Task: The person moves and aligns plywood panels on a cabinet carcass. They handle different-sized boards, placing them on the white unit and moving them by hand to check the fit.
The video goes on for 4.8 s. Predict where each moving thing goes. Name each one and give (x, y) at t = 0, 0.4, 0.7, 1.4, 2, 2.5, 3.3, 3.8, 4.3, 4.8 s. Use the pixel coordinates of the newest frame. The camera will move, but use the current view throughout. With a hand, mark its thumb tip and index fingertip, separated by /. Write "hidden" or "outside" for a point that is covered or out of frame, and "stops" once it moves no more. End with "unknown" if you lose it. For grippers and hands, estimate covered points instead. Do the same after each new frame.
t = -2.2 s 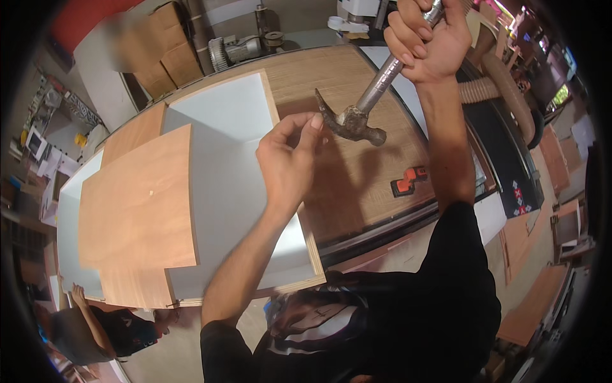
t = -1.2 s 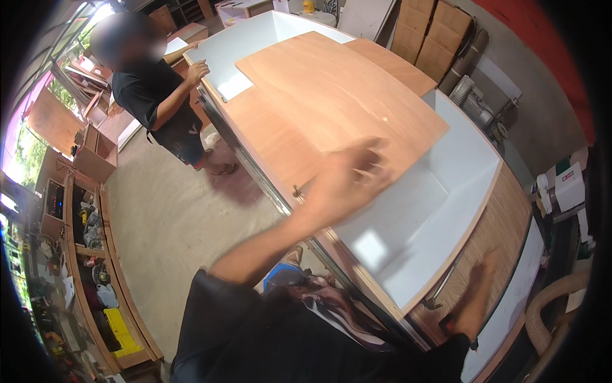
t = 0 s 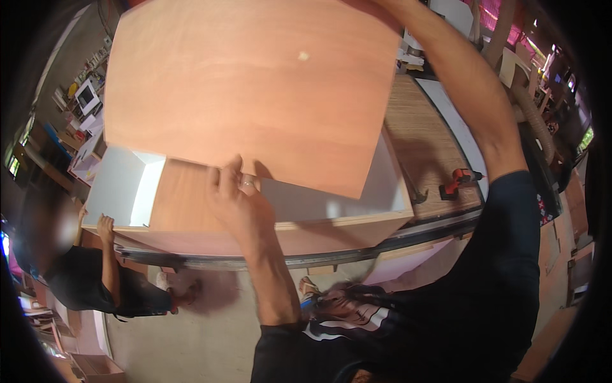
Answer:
thin plywood panel with pale spot: (253, 86) (357, 104) (349, 141) (339, 151) (343, 151) (338, 151) (338, 151) (333, 150) (327, 153) (321, 159)
left hand: (236, 164)/(229, 152) (303, 109)/(290, 112) (305, 146)/(293, 149) (270, 185)/(251, 170) (287, 236)/(265, 235) (285, 238)/(263, 230) (280, 243)/(260, 229) (279, 249)/(263, 237) (286, 256)/(263, 242) (270, 253)/(248, 244)
right hand: outside (436, 104)/(427, 107) (413, 141)/(414, 160) (387, 106)/(384, 115) (377, 94)/(376, 98) (374, 96)/(377, 98) (359, 82)/(371, 78) (343, 75)/(363, 70) (301, 69)/(314, 72) (297, 76)/(305, 65)

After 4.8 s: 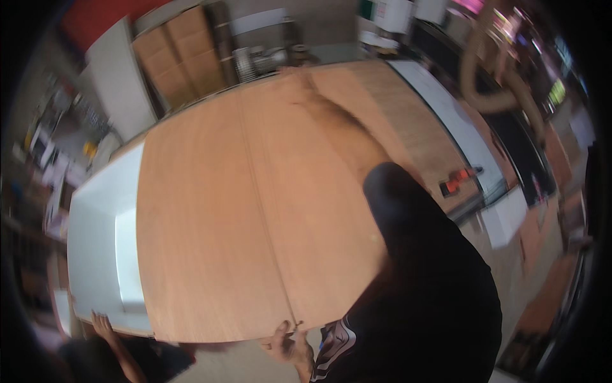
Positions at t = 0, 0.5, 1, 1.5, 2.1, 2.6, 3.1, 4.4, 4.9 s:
thin plywood panel with pale spot: (320, 187) (346, 196) (336, 190) (348, 204) (347, 195) (347, 195) (347, 195) (348, 207) (359, 196)
left hand: (305, 328)/(276, 324) (289, 326)/(262, 326) (316, 353)/(294, 358) (309, 367)/(296, 370) (258, 370)/(252, 366) (199, 357)/(187, 347) (198, 350)/(193, 344) (284, 304)/(269, 297) (250, 321)/(227, 319)
right hand: (273, 87)/(280, 71) (396, 168)/(387, 148) (386, 153)/(375, 138) (407, 160)/(389, 150) (420, 258)/(445, 217) (333, 281)/(349, 259) (323, 288)/(337, 271) (439, 239)/(440, 227) (440, 221)/(415, 203)

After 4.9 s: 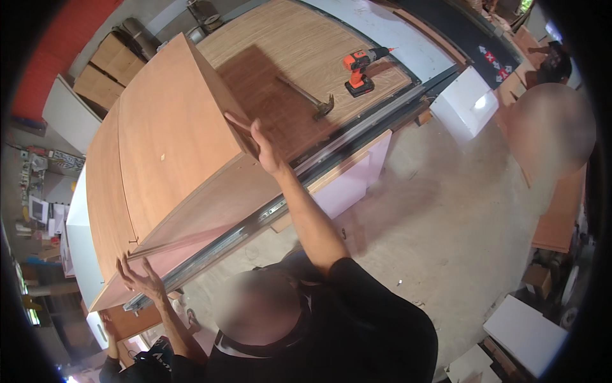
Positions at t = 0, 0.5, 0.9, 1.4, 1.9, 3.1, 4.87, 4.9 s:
thin plywood panel with pale spot: (172, 134) (169, 137) (157, 131) (157, 131) (157, 131) (157, 131) (195, 107) (196, 106)
thin plywood panel with darker grain: (105, 182) (105, 182) (105, 182) (105, 182) (105, 182) (132, 189) (97, 199) (97, 199)
left hand: (141, 258)/(122, 256) (177, 307)/(168, 310) (113, 320)/(111, 318) (119, 272)/(110, 264) (121, 275)/(114, 266) (107, 181)/(104, 169) (91, 205)/(92, 191) (91, 205)/(92, 190)
right hand: (255, 121)/(230, 116) (229, 113)/(217, 101) (265, 98)/(261, 101) (127, 231)/(125, 218) (133, 261)/(123, 248) (128, 263)/(127, 252) (200, 70)/(229, 65) (199, 70)/(228, 66)

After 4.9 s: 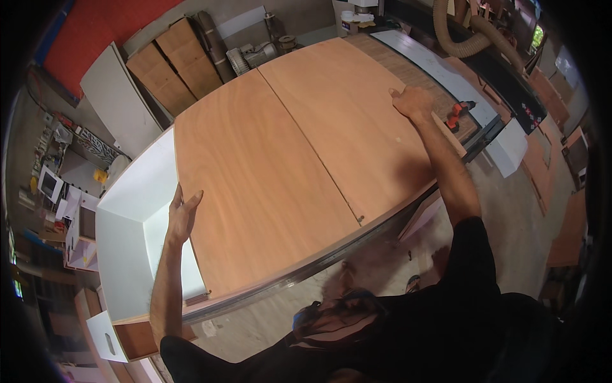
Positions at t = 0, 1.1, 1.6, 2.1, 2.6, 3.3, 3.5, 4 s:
thin plywood panel with pale spot: (359, 120) (345, 136) (361, 120) stops
thin plywood panel with darker grain: (258, 182) (263, 179) (248, 196) stops
left hand: (201, 193)/(192, 176) (184, 186)/(181, 176) (125, 277)/(119, 256) (270, 372)/(271, 369) (299, 380)/(299, 378) outside outside (313, 355)/(312, 353)
right hand: (392, 92)/(408, 98) (361, 80)/(379, 78) (378, 201)/(382, 180) (353, 341)/(358, 339) (401, 381)/(397, 378) outside/(400, 382) outside (417, 361)/(412, 360)

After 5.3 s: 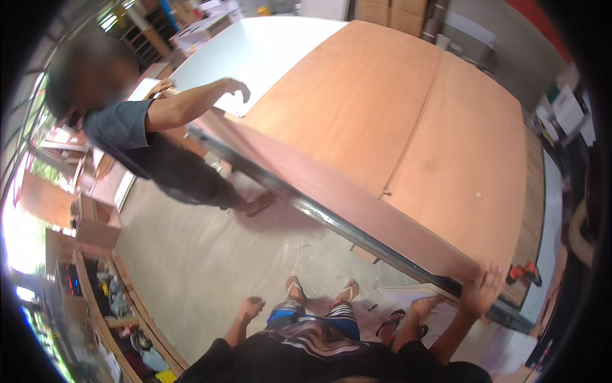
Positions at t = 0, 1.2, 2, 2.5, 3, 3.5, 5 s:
small white laminated board: (411, 299) (360, 275) (313, 232) (314, 227) stops
left hand: (264, 302)/(261, 300) (247, 285)/(249, 286) (219, 297)/(222, 298) (244, 269)/(245, 270) (274, 309)/(276, 309) (249, 296)/(252, 295) (235, 285)/(239, 289)
right hand: (472, 278)/(488, 270) (373, 283)/(375, 276) (317, 223)/(320, 220) (362, 313)/(365, 307) (377, 319)/(375, 315) (230, 162)/(233, 145) (255, 95)/(272, 102)

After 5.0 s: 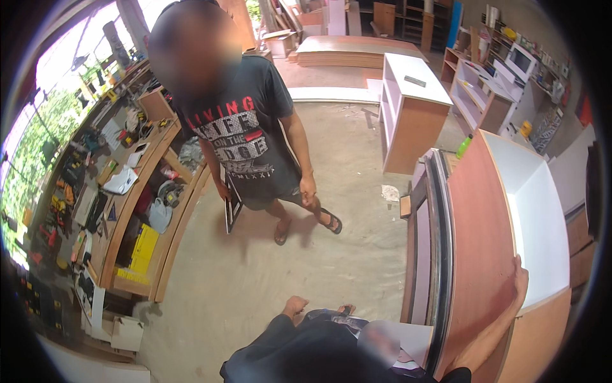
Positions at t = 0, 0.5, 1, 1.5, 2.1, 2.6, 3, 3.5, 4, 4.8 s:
thick plywood board with one white face: outside outside outside outside outside outside outside (299, 325) (275, 215) (416, 245)
left hand: (308, 302)/(305, 306) (310, 292)/(311, 295) (306, 295)/(305, 294) (355, 280)/(353, 276) (353, 336)/(354, 327) (338, 348)/(334, 336) (319, 357)/(312, 360) (285, 317)/(293, 332) (292, 205)/(312, 214) unknown
right hand: (518, 255)/(512, 268) (515, 259)/(514, 258) (504, 252)/(502, 255) (403, 329)/(411, 322) outside outside outside (285, 361)/(286, 367) outside/(402, 381) (462, 333)/(491, 319)

